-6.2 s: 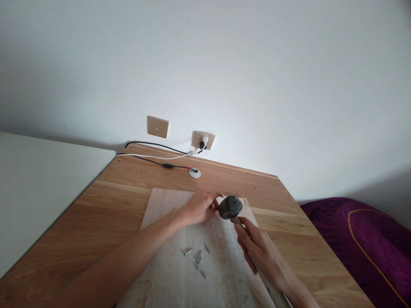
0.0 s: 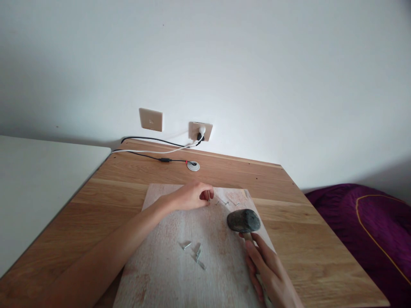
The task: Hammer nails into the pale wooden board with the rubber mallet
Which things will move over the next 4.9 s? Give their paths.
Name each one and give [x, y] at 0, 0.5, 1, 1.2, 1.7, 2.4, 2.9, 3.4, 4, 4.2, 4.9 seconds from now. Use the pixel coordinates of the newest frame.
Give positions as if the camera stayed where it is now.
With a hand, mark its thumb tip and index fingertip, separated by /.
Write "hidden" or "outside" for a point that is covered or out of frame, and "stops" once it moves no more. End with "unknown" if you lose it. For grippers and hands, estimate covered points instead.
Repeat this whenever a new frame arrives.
dark rubber mallet: hidden [247, 236] [247, 236] [248, 236] [248, 236] [247, 236] [247, 236] [241, 225] [226, 213] stops

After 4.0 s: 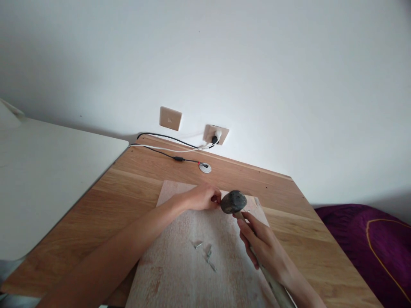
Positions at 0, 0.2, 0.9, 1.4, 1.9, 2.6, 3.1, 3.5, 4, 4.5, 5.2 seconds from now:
dark rubber mallet: [240, 217] [243, 215] [241, 216] [240, 217] [245, 216] [243, 222] [248, 240] stops
small silver nail: [198, 244] [198, 244] [198, 244] [198, 244] [198, 244] [198, 244] [198, 244] [200, 241] [207, 202] [212, 198] [212, 199]
left hand: [219, 207]/[217, 208] [219, 208]/[218, 207] [217, 206]/[218, 208] [217, 206]/[218, 208] [217, 206]/[217, 207] [217, 206]/[218, 207] [215, 225]/[209, 219] [192, 241]/[195, 245] [201, 204]/[205, 206] [210, 200]/[215, 202] [209, 201]/[214, 203]
right hand: [238, 218]/[233, 221] [239, 217]/[236, 222] [238, 217]/[236, 225] [240, 217]/[237, 223] [242, 217]/[241, 226] [241, 224]/[235, 229] [247, 243]/[238, 245] [249, 244]/[238, 244] [248, 244]/[240, 249] [249, 243]/[239, 246] [248, 242]/[239, 243]

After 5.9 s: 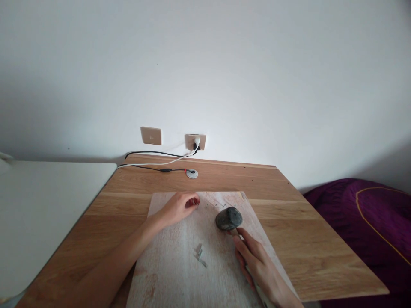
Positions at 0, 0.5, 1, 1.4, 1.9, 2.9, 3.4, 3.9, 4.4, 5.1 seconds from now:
dark rubber mallet: [234, 234] [235, 232] [235, 233] [233, 233] [234, 233] [214, 213] [220, 222] [220, 218] [212, 214] [213, 214]
left hand: [197, 205]/[199, 207] [198, 206]/[199, 208] [196, 205]/[202, 201] [197, 207]/[203, 195] [197, 207]/[203, 197] [196, 206]/[205, 189] [196, 208]/[205, 192] stops
right hand: [233, 236]/[229, 240] [234, 234]/[227, 237] [233, 235]/[228, 238] [231, 236]/[228, 240] [229, 234]/[226, 237] [209, 214]/[211, 221] [216, 224]/[216, 230] [216, 219]/[214, 223] [210, 215]/[213, 225] [209, 216]/[212, 225]

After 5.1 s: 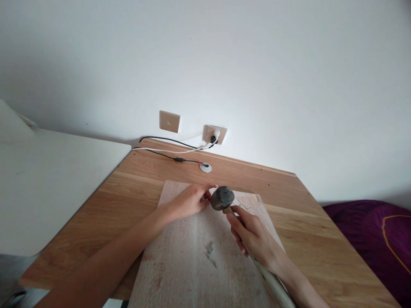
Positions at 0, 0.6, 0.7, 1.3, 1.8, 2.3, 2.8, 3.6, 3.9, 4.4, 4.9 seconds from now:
dark rubber mallet: [229, 212] [227, 213] [228, 213] [229, 213] [232, 213] [228, 212] [228, 213] [245, 236] stops
small silver nail: [209, 245] [209, 245] [209, 245] [209, 245] [209, 245] [209, 245] [209, 245] hidden hidden [200, 198] [202, 199]
left hand: [208, 200]/[220, 189] [206, 200]/[220, 190] [206, 200]/[220, 190] [206, 200]/[219, 191] [206, 200]/[219, 190] [207, 201]/[220, 188] [207, 200]/[220, 187] [216, 252]/[229, 250] [217, 256]/[225, 252] [200, 200]/[208, 192] [202, 198]/[209, 191]
right hand: [226, 214]/[226, 224] [224, 214]/[225, 224] [224, 215]/[224, 225] [225, 215]/[222, 221] [227, 212]/[226, 220] [226, 213]/[226, 223] [225, 215]/[224, 224] [244, 238]/[235, 241] [245, 237]/[235, 241] [246, 238]/[236, 242] [245, 238]/[244, 255]

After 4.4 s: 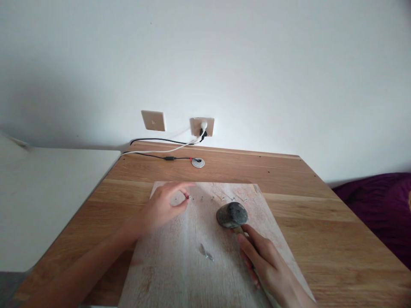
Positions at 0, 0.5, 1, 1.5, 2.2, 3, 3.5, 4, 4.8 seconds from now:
dark rubber mallet: [238, 229] [237, 230] [238, 230] [237, 230] [238, 231] [210, 205] [206, 205] [209, 204] [207, 206]
left hand: [187, 199]/[195, 189] [191, 196]/[198, 188] [191, 196]/[194, 197] [191, 197]/[192, 199] [192, 198]/[194, 197] [192, 200]/[199, 189] stops
right hand: [236, 234]/[230, 238] [236, 234]/[237, 251] [236, 234]/[231, 239] [235, 234]/[232, 241] [235, 234]/[230, 235] [205, 207]/[209, 217] stops

